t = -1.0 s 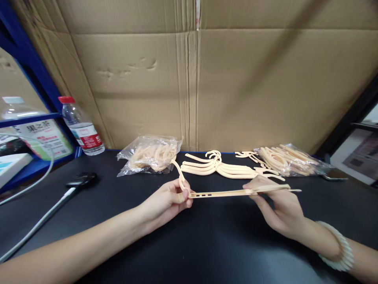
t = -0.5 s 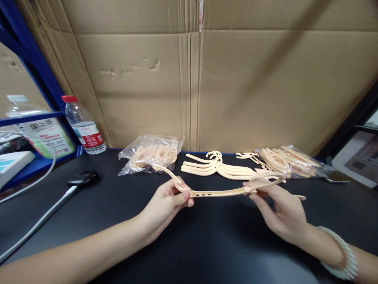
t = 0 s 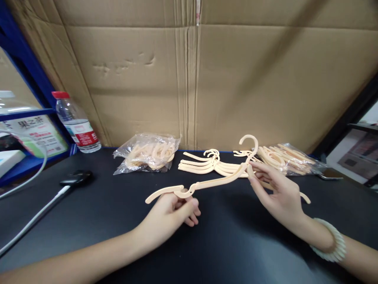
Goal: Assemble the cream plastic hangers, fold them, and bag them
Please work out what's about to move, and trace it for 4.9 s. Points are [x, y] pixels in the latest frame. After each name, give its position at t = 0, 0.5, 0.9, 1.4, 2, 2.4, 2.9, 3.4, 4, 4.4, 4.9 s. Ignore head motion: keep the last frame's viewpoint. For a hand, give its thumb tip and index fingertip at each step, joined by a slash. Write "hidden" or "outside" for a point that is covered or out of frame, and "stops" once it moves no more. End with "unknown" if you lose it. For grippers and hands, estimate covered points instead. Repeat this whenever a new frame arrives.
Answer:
cream plastic hanger: [242, 170] [225, 187] [228, 186] [227, 184] [228, 185] [229, 185] [229, 188] stops
small cream hanger end piece: hidden hidden hidden hidden hidden hidden hidden [260, 160] [257, 158] [261, 149] [219, 187]
left hand: [202, 202]/[199, 215] [203, 240]/[217, 218] [203, 241]/[218, 221] [203, 234]/[217, 219] [202, 234]/[217, 219] [203, 235]/[218, 219] [202, 237]/[218, 237] [204, 238]/[219, 240] [203, 239]/[217, 241] [203, 237]/[218, 241] [215, 214]/[215, 192]
right hand: [252, 177]/[249, 165] [236, 193]/[227, 189] [239, 194]/[231, 193] [238, 191]/[233, 184] [239, 185]/[234, 177] [239, 184]/[234, 175] [270, 152]/[266, 159] [265, 156]/[263, 161] [261, 160]/[257, 165] [263, 154]/[258, 157] [237, 205]/[219, 184]

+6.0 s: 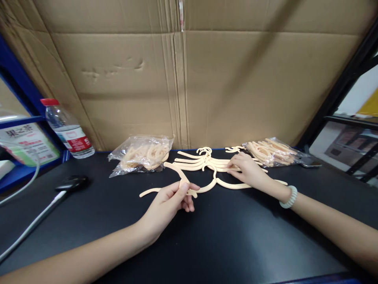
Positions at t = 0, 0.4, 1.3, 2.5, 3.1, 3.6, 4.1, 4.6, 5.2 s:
cream plastic hanger: [206, 165] [213, 154] [227, 155] [222, 164] [220, 167] [214, 159] [220, 146] [214, 180] [216, 183]
small cream hanger end piece: [182, 178] [180, 179] [159, 165] [164, 171] [160, 172] [151, 175] [157, 160] [151, 197] [154, 199]
left hand: [192, 182]/[200, 191] [196, 190]/[196, 190] [177, 171]/[174, 174] [177, 180]/[173, 182] [177, 187]/[168, 184] [175, 181]/[166, 182] [187, 189]/[176, 194] [197, 232]/[214, 230] [195, 229]/[208, 222]
right hand: [228, 169]/[228, 171] [234, 160]/[234, 161] [241, 162]/[242, 164] [239, 165]/[240, 166] [235, 169]/[235, 169] [234, 172]/[232, 171] [239, 164]/[236, 166] [234, 184]/[237, 187] [239, 192]/[236, 186]

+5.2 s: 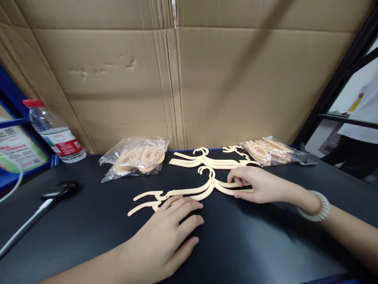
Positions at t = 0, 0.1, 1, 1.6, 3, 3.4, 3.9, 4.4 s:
small cream hanger end piece: [149, 205] [149, 204] [150, 199] [151, 199] [144, 198] [142, 198] [144, 197] [146, 196]
left hand: [192, 236]/[206, 228] [193, 236]/[205, 227] [193, 233]/[203, 221] [194, 233]/[205, 222] [172, 197]/[189, 195] [174, 196]/[185, 192] [181, 205]/[192, 199] [186, 214]/[196, 206]

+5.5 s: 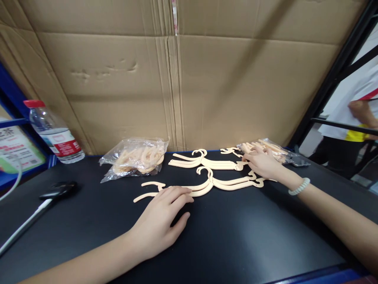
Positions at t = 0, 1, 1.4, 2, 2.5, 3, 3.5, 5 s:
cream plastic hanger: [202, 163] [202, 163] [202, 163] [202, 163] [202, 163] [202, 163] [202, 163] [220, 154]
small cream hanger end piece: [232, 151] [232, 151] [233, 151] [233, 151] [233, 151] [188, 191] [178, 192] [151, 163]
left hand: [184, 212]/[195, 205] [184, 212]/[194, 206] [185, 212]/[195, 207] [185, 211]/[194, 207] [191, 212]/[200, 206] [199, 196]/[196, 204] [195, 199]/[187, 203] [170, 174]/[162, 175]
right hand: [250, 160]/[243, 163] [252, 163]/[241, 161] [248, 155]/[242, 156] [252, 159]/[240, 159] [244, 147]/[243, 149] [208, 206]/[207, 204] [230, 170]/[229, 169] [239, 162]/[237, 162]

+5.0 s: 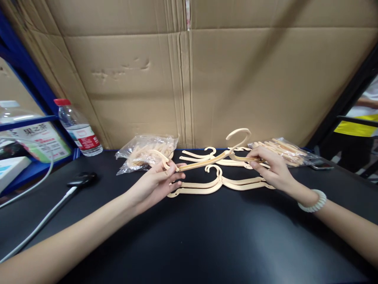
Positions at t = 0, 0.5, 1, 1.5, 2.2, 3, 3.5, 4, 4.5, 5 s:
cream plastic hanger: [230, 152] [228, 156] [223, 161] [218, 156] [214, 150] [222, 185] [223, 184] stops
small cream hanger end piece: [162, 158] [167, 163] [166, 167] [160, 169] [158, 175] [163, 197] [163, 187] stops
left hand: [180, 169]/[172, 170] [180, 172]/[174, 171] [179, 178]/[175, 177] [178, 184]/[170, 178] [175, 178]/[172, 175] [199, 227]/[210, 230] [201, 225]/[209, 221] [201, 224]/[211, 219] [202, 232]/[222, 220] [204, 234]/[227, 221]
right hand: [251, 161]/[248, 161] [251, 161]/[249, 162] [252, 163]/[247, 163] [252, 163]/[245, 163] [249, 163]/[245, 165] [257, 193]/[257, 194] [259, 186]/[257, 188] [260, 183]/[258, 185] [234, 204]/[231, 201] [226, 218]/[216, 221]

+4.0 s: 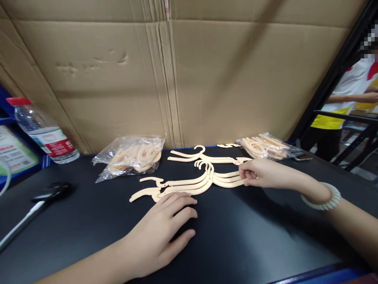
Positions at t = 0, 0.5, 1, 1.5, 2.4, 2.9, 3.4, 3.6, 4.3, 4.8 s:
small cream hanger end piece: [226, 145] [226, 145] [226, 145] [226, 145] [226, 145] [226, 145] [224, 146] [223, 146] [175, 181] [169, 179]
left hand: [190, 229]/[200, 222] [191, 238]/[211, 223] [193, 240]/[216, 224] [193, 242]/[213, 229] [193, 242]/[212, 218] [191, 242]/[209, 228] [190, 242]/[208, 231] [189, 241]/[207, 231] [187, 201]/[183, 201] [181, 189]/[177, 197]
right hand: [248, 180]/[246, 182] [223, 203]/[221, 200] [215, 220]/[205, 225] [213, 222]/[206, 223] [213, 213]/[205, 218] [230, 159]/[227, 162] [229, 146]/[226, 148] [226, 146]/[226, 149] [175, 192]/[180, 193] [215, 160]/[214, 162]

